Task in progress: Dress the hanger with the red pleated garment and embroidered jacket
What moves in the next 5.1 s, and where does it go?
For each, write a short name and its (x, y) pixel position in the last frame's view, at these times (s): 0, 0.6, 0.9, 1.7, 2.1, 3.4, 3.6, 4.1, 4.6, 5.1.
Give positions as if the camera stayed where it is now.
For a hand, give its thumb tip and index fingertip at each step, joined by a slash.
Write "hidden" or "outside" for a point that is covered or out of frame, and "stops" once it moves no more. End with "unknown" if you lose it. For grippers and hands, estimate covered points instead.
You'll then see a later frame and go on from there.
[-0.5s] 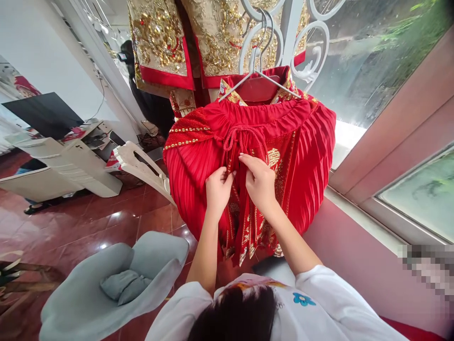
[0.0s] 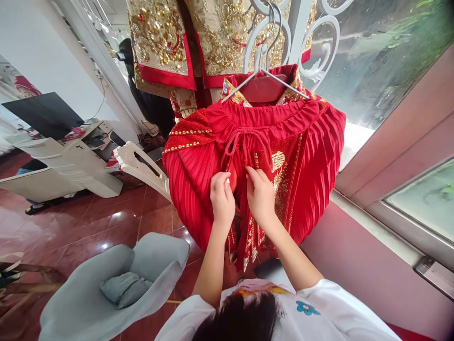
red pleated skirt with gold embroidery: (252, 175) (253, 173) (254, 174) (256, 181) (254, 185) (263, 192) (262, 195) (263, 194) (263, 195) (262, 202)
left hand: (227, 181)/(229, 172) (236, 182)/(234, 186) (236, 186)/(235, 188) (236, 188)/(241, 182) (183, 181)/(185, 174) (232, 197)/(232, 188) (232, 196)/(229, 187) (205, 148)/(181, 133) (199, 160)/(200, 166) (220, 162)/(223, 174)
right hand: (248, 175)/(242, 168) (244, 181)/(239, 178) (242, 186)/(242, 192) (236, 146)/(239, 152) (257, 137)/(253, 143) (248, 136)/(252, 145) (267, 139)/(263, 128) (344, 105)/(334, 112) (315, 114)/(310, 124) (293, 114)/(299, 125)

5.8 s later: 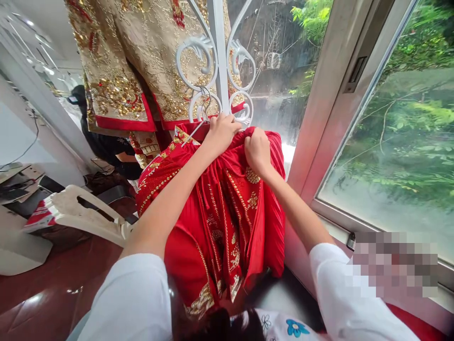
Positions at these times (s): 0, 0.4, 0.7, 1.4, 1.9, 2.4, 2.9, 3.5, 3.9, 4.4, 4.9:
red pleated skirt with gold embroidery: (216, 213) (216, 208) (217, 208) (217, 208) (220, 208) (218, 211) (216, 204) (219, 209) (215, 211) (218, 211) (212, 211)
left hand: (238, 129)/(238, 136) (248, 142)/(235, 140) (245, 146)/(233, 141) (242, 144)/(225, 144) (246, 145)/(231, 142) (240, 134)/(231, 142) (238, 137)/(231, 143) (238, 136)/(234, 141) (178, 125)/(182, 124) (165, 162)/(168, 145) (183, 151)/(173, 157)
right hand: (252, 139)/(247, 137) (262, 119)/(267, 132) (262, 141)/(256, 142) (254, 145)/(254, 151) (263, 117)/(264, 118) (286, 148)/(279, 142) (265, 159)/(263, 141) (263, 130)/(254, 129) (227, 163)/(216, 156) (214, 134)/(219, 141) (183, 130)/(187, 135)

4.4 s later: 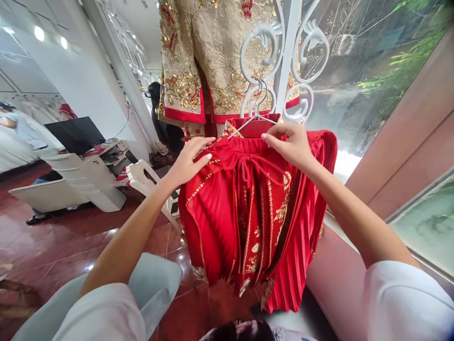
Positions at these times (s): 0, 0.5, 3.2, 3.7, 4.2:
red jacket with gold embroidery: hidden hidden outside outside (307, 316)
left hand: (211, 154)/(216, 138) (230, 146)/(219, 150) (315, 257)/(319, 257) (343, 335)/(360, 309) (282, 259)/(279, 262)
right hand: (264, 132)/(268, 140) (233, 124)/(235, 130) outside outside (307, 292)/(294, 260)

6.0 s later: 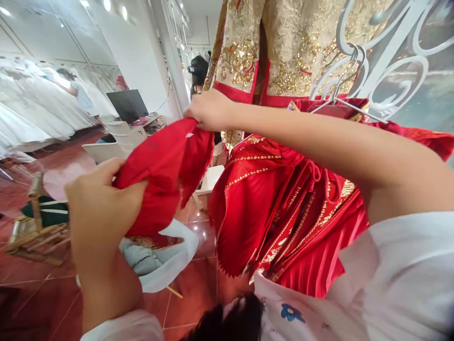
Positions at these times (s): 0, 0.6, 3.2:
red jacket with gold embroidery: (163, 175) (195, 249) (244, 235)
left hand: (143, 178)/(142, 171) (175, 237)/(169, 202) (279, 177)/(272, 165)
right hand: (194, 118)/(190, 118) (242, 172)/(239, 173) (261, 140)/(270, 143)

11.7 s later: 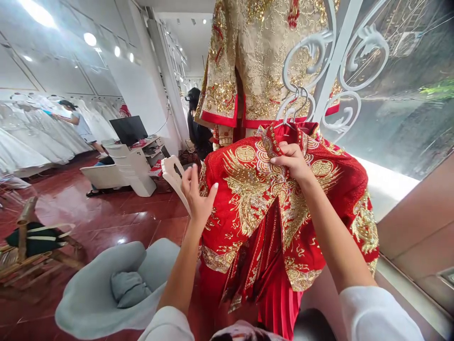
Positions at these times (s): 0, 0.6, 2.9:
red jacket with gold embroidery: (277, 199) (278, 205) (280, 189)
left hand: (215, 181)/(200, 166) (209, 197)/(206, 201) unknown
right hand: (270, 158)/(282, 165) (285, 148)/(287, 163) (271, 191)/(277, 204)

